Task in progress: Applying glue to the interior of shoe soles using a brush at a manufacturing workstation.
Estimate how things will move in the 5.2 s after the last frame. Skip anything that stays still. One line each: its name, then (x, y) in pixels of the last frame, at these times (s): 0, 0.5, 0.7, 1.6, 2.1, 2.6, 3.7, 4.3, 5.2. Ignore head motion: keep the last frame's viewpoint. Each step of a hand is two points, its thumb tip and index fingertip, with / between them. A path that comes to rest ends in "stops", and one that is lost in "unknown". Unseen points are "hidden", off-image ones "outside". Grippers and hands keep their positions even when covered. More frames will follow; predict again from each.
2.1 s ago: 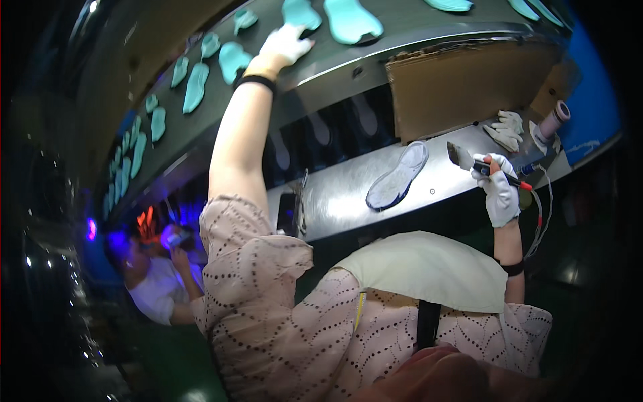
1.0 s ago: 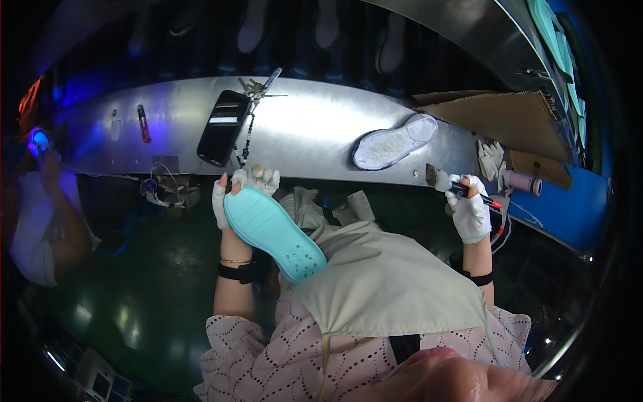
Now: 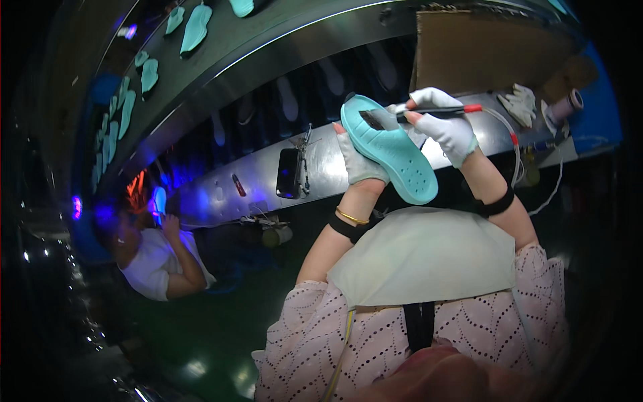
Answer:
glue brush with black and red handle and hose: (417, 115) (431, 138) (435, 158) (440, 159) (436, 156) (430, 149) (429, 116) (423, 142) (422, 147)
turquoise shoe sole with black toe tip: (389, 149) (402, 157) (398, 159) (370, 116) (394, 112) (395, 121) (399, 133) (379, 116) (389, 89)
left hand: (328, 124)/(369, 104) (356, 116)/(399, 112) (356, 112)/(403, 113) (335, 120)/(388, 98) (358, 97)/(410, 108) (383, 90)/(403, 107) (371, 113)/(405, 110) (348, 102)/(383, 92) (349, 93)/(396, 83)
right hand: (410, 115)/(411, 106) (418, 144)/(419, 135) (427, 161)/(427, 153) (424, 161)/(425, 157) (427, 169)/(424, 158) (422, 159)/(425, 153) (418, 116)/(417, 109) (413, 145)/(412, 140) (413, 150)/(414, 143)

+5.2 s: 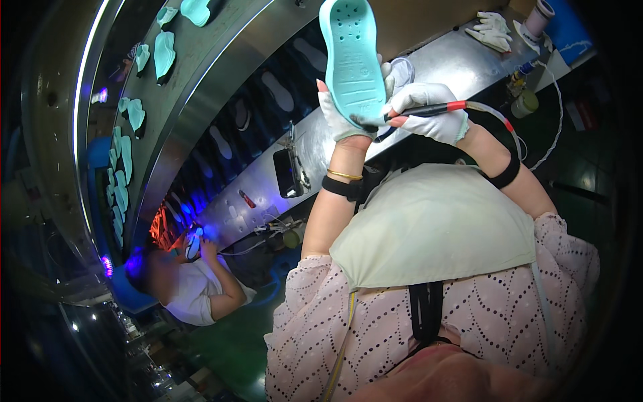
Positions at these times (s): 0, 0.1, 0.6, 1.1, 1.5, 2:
glue brush with black and red handle and hose: (407, 114) (410, 105) (399, 106) (416, 88) (397, 109) (401, 60)
turquoise shoe sole with black toe tip: (354, 62) (355, 63) (376, 65) (374, 86) (351, 70) (351, 78)
left hand: (314, 80)/(359, 53) (313, 77)/(360, 52) (327, 63)/(365, 60) (343, 63)/(371, 73) (317, 76)/(356, 59) (317, 91)/(355, 69)
right hand: (398, 119)/(397, 111) (399, 113)/(399, 107) (396, 124)/(391, 110) (412, 108)/(403, 97) (382, 110)/(384, 109) (391, 57)/(388, 55)

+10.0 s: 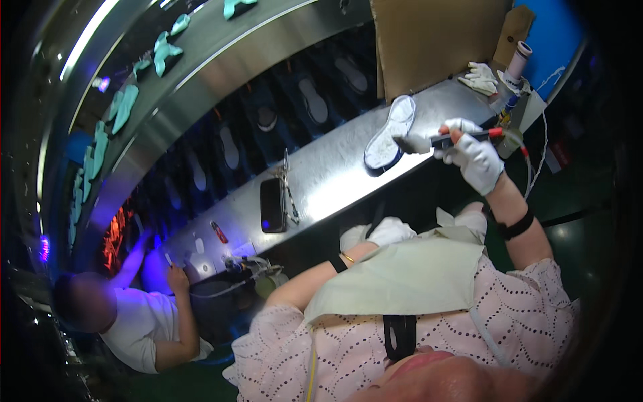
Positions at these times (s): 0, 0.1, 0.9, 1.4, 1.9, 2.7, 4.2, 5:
glue brush with black and red handle and hose: (447, 141) (453, 148) (473, 126) (464, 125) (471, 125) (411, 150) (420, 172) (413, 167)
turquoise shoe sole with black toe tip: hidden hidden outside outside (332, 32) (388, 200) (369, 157) (378, 139)
right hand: (455, 128)/(442, 132) (464, 137)/(451, 139) (476, 118)/(469, 119) (467, 119)/(461, 122) (471, 128)/(469, 118) (407, 150)/(406, 146) (412, 176)/(412, 172) (412, 177)/(411, 165)

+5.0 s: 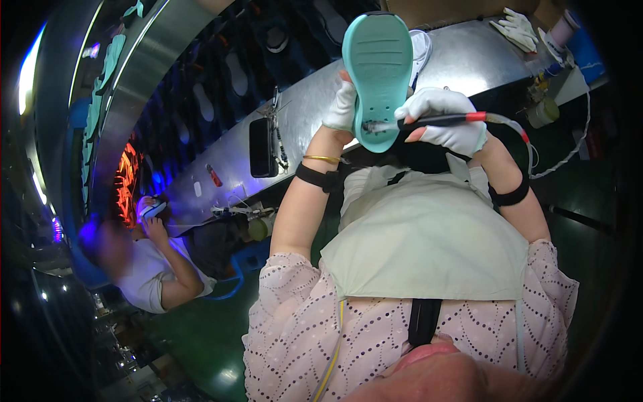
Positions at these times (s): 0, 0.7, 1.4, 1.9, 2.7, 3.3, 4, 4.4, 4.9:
glue brush with black and red handle and hose: (417, 123) (423, 109) (437, 72) (421, 110) (442, 98) (430, 113) (431, 113) (452, 91) (443, 68)
turquoise shoe sole with black toe tip: (378, 80) (382, 90) (400, 115) (383, 102) (388, 75) (383, 59) (411, 81) (401, 81) (391, 59)
left hand: (337, 70)/(392, 73) (369, 63)/(386, 78) (368, 91)/(405, 86) (349, 85)/(383, 76) (335, 77)/(384, 61) (337, 68)/(390, 54) (367, 52)/(395, 68) (372, 51)/(398, 69) (352, 65)/(389, 54)
right hand: (414, 134)/(414, 119) (418, 123)/(420, 115) (428, 70)/(427, 64) (412, 111)/(413, 104) (432, 102)/(433, 96) (420, 118)/(421, 113) (425, 132)/(422, 117) (444, 105)/(438, 94) (429, 66)/(427, 69)

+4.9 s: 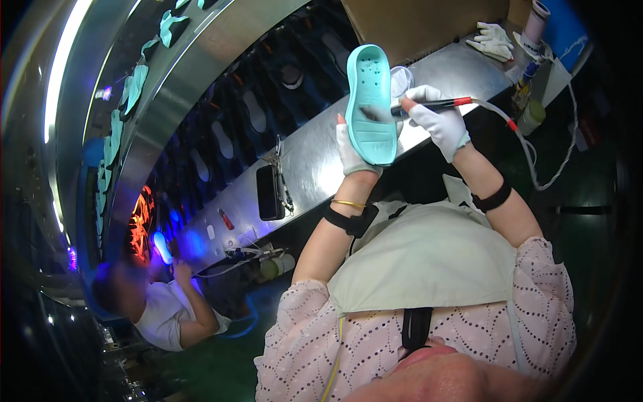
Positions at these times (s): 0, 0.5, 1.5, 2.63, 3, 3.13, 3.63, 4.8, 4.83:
glue brush with black and red handle and hose: (414, 108) (407, 77) (443, 85) (450, 91) (460, 100) (455, 100) (439, 112) (425, 162) (419, 168)
turquoise shoe sole with black toe tip: (371, 106) (368, 114) (327, 65) hidden hidden hidden hidden hidden hidden
turquoise shoe sole with black toe tip: hidden hidden hidden (381, 213) (393, 187) (393, 187) (417, 189) (403, 189) (401, 189)
left hand: (336, 116)/(368, 100) (334, 122)/(370, 108) (279, 70)/(325, 48) (369, 152)/(364, 126) (373, 186)/(361, 162) (391, 198)/(378, 182) (422, 201)/(421, 170) (347, 142)/(393, 134) (345, 141)/(394, 134)
right hand: (401, 108)/(400, 112) (403, 81)/(403, 74) (433, 83)/(435, 81) (451, 96)/(447, 82) (465, 104)/(460, 91) (459, 103)/(453, 91) (445, 113)/(441, 102) (415, 167)/(413, 156) (412, 173)/(409, 164)

